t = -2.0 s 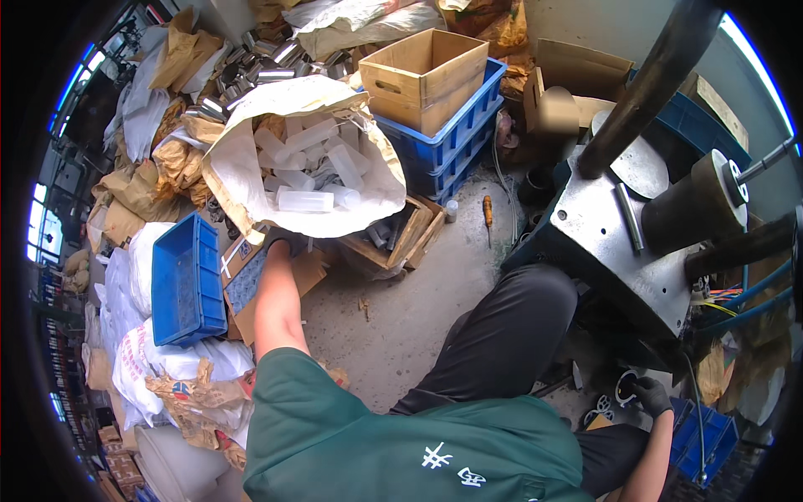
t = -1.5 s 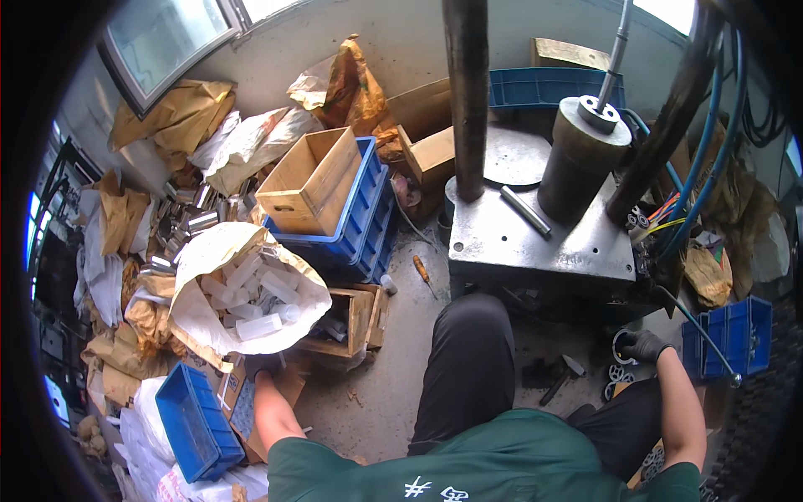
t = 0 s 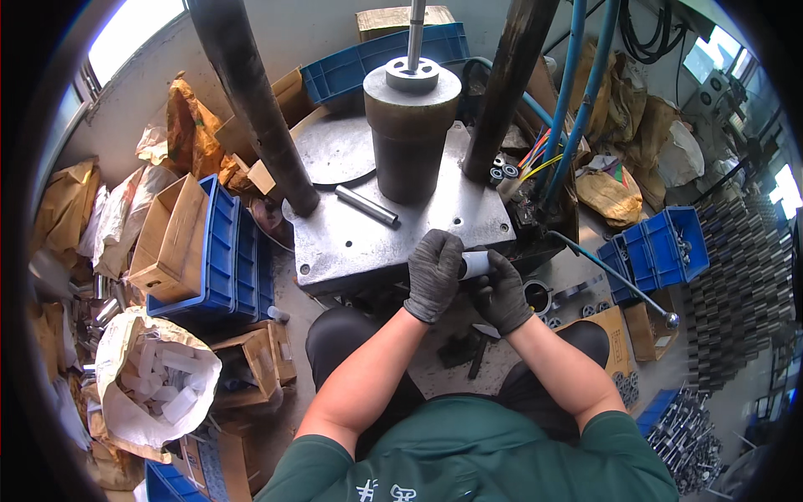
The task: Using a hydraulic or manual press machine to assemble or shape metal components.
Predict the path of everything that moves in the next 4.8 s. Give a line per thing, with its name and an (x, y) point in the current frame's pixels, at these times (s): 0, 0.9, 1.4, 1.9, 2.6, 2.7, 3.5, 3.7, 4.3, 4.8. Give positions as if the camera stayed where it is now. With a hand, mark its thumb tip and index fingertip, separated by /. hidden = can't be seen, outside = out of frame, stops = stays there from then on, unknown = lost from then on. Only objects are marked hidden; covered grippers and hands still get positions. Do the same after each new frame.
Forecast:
translucent plastic tube: (476, 264) (489, 159) (471, 243) (475, 234) (187, 354) (154, 378) hidden hidden hidden hidden
small ball bearing: hidden hidden hidden hidden hidden hidden (489, 248) (446, 38) outside outside
left hand: (455, 246)/(455, 250) (418, 225)/(445, 227) (447, 235)/(441, 229) (472, 252)/(448, 217) (191, 372)/(181, 371) (159, 385)/(150, 386) (489, 242)/(488, 228) (466, 38)/(464, 22) outside (380, 223)/(365, 216)
right hand: (493, 252)/(470, 248) (488, 154)/(506, 124) (473, 230)/(483, 219) (495, 207)/(476, 217) (482, 184)/(480, 164) (481, 183)/(476, 167) (506, 279)/(509, 243) (530, 268)/(532, 234) (530, 274)/(528, 244) (518, 280)/(513, 254)

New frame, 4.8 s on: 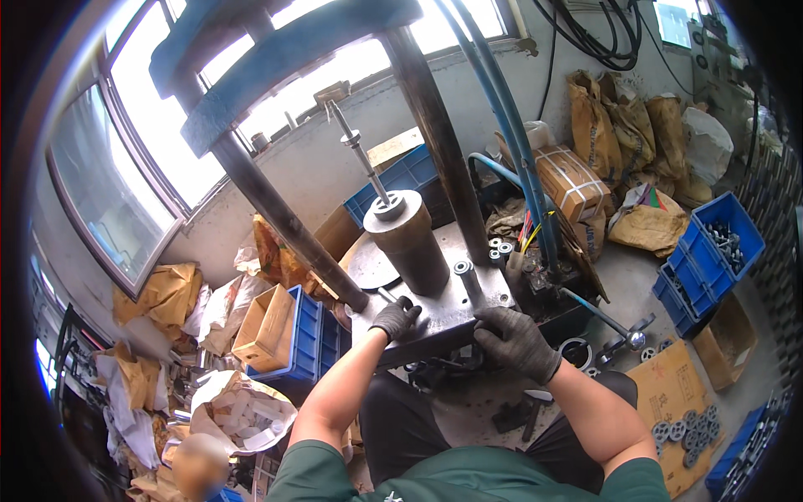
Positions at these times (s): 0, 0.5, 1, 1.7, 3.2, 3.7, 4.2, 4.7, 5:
steel sleeve pipe: (394, 301) (341, 258) (321, 89) (330, 106) (324, 107) (328, 125) stops
steel shaft with gear wheel: (371, 176) (371, 176) (371, 176) (371, 176) (359, 193) (364, 169) (362, 170) stops
blue press lever with ball knob: (598, 314) (598, 314) (580, 303) (585, 307) (586, 326) (572, 269) (586, 327) stops
left hand: (418, 312)/(409, 308) (361, 266)/(357, 258) (343, 86)/(337, 83) (363, 130)/(363, 131) (360, 129)/(364, 127) (384, 166)/(385, 170) (388, 168)/(394, 175) stops
right hand: (479, 335)/(478, 316) (582, 350)/(582, 321) (603, 346)/(589, 312) (601, 357)/(604, 339) (600, 400)/(612, 394) (584, 201)/(577, 181) (604, 402)/(606, 394) (607, 382)/(604, 370) (609, 389)/(610, 380)

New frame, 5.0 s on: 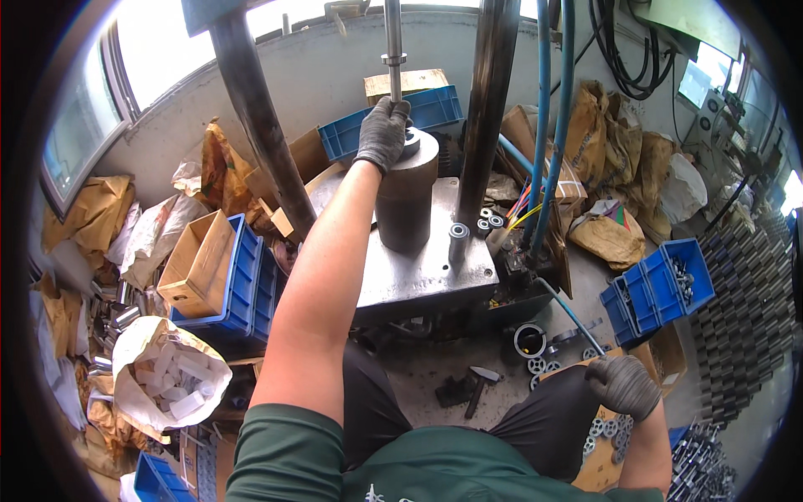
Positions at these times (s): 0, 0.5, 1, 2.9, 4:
steel shaft with gear wheel: (395, 94) (397, 93) (399, 93) (401, 117) (400, 122)
blue press lever with ball knob: (575, 319) (587, 259) (570, 323) stops
left hand: (407, 101)/(406, 109) (407, 100)/(405, 108) (410, 101)/(406, 109) (395, 112)/(404, 107) (394, 122)/(405, 111)
right hand: (593, 384)/(591, 375) (626, 197)/(630, 165) (582, 393)/(581, 383) (591, 383)/(591, 376) (590, 379)/(583, 369)

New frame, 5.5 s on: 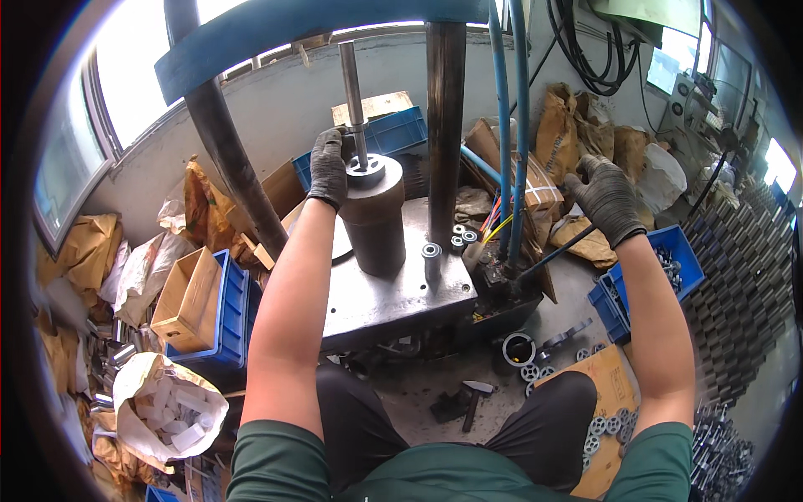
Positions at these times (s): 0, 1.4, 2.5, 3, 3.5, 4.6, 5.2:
small ball bearing: hidden (452, 292) (470, 317) (388, 179) hidden hidden hidden
steel sleeve pipe: (351, 83) (351, 83) (346, 78) (264, 74) (291, 68) (373, 30) (367, 31)
steel shaft with gear wheel: (361, 151) (360, 146) (358, 147) (329, 134) (355, 128) (380, 120) (379, 120)
blue press lever with ball knob: (561, 248) (549, 299) (579, 317) (579, 317) hidden (558, 269) (553, 303)
left hand: (339, 127)/(349, 128) (449, 288)/(451, 282) (356, 107)/(359, 129) (298, 99)/(321, 119) (323, 93)/(347, 114) (377, 60)/(385, 89) (378, 64)/(382, 88)
right hand: (571, 174)/(581, 170) (555, 335)/(558, 314) (465, 329)/(468, 318) (391, 183)/(390, 179) (531, 299)/(532, 291) (588, 217)/(588, 208) (586, 333)/(580, 317)

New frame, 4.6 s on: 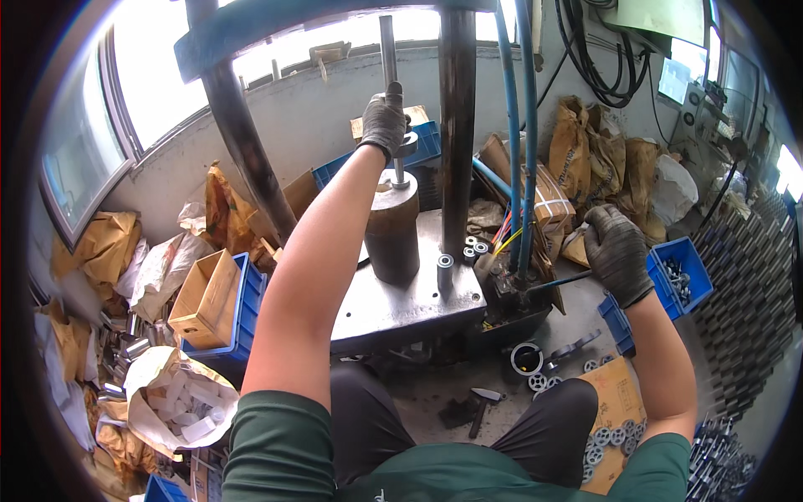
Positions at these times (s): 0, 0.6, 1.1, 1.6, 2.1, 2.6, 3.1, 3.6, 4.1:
steel sleeve pipe: (389, 50) (384, 51) (383, 50) (381, 51) (382, 53) (383, 55) (382, 56) (379, 56) (305, 190)
steel shaft with gear wheel: (397, 136) (396, 136) (395, 137) (395, 138) (396, 139) (395, 140) (396, 142) (395, 142) (393, 237)
blue press lever with ball knob: (562, 280) (558, 312) (561, 335) (562, 331) (563, 332) (564, 333) (562, 322) (562, 262) (564, 273)
left hand: (394, 78)/(401, 106) (394, 82)/(398, 104) (391, 83)/(398, 103) (391, 83)/(398, 104) (391, 84)/(397, 106) (392, 86)/(398, 108) (391, 86)/(397, 107) (390, 87)/(396, 109) (338, 214)/(380, 218)
right hand: (591, 230)/(591, 222) (587, 342)/(582, 326) (577, 398)/(580, 391) (583, 393)/(578, 382) (585, 394)/(581, 385) (583, 396)/(580, 387) (588, 367)/(586, 357) (572, 188)/(583, 190) (574, 206)/(587, 192)

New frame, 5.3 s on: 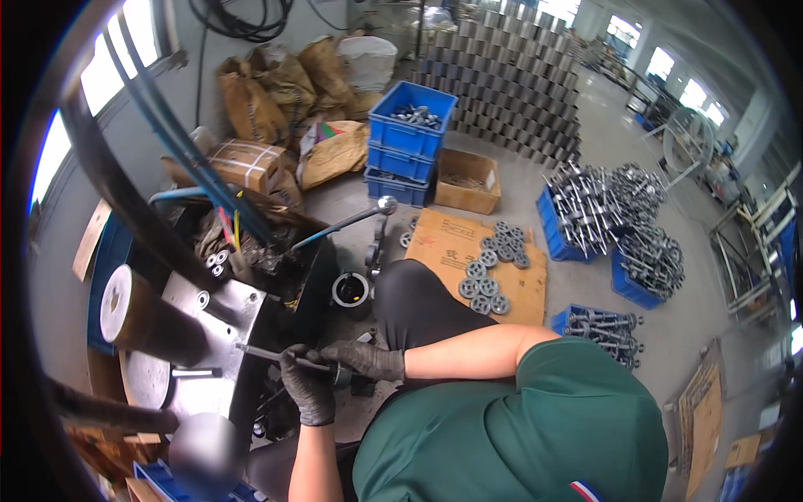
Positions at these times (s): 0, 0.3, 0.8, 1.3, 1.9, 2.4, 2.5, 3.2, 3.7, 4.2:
small ball bearing: hidden (301, 321) (532, 258) hidden hidden hidden hidden hidden hidden hidden
steel shaft with gear wheel: (307, 363) (329, 334) (528, 278) (614, 339) (628, 377) (617, 373) (607, 371) hidden hidden hidden
left hand: (276, 351)/(298, 346) (292, 347)/(294, 342) (333, 363)/(332, 357) (340, 375)/(341, 371) (336, 383)/(335, 380) (338, 388)/(337, 385) (337, 387)/(336, 384) (229, 469)/(230, 466) outside outside
right hand: (324, 350)/(322, 365) (360, 324)/(344, 334) (538, 286)/(528, 287) (613, 341)/(604, 343) (630, 373)/(621, 384) (626, 364)/(634, 362) (616, 365)/(625, 363) (453, 239)/(451, 237) (339, 287)/(338, 284) (348, 277)/(356, 273)

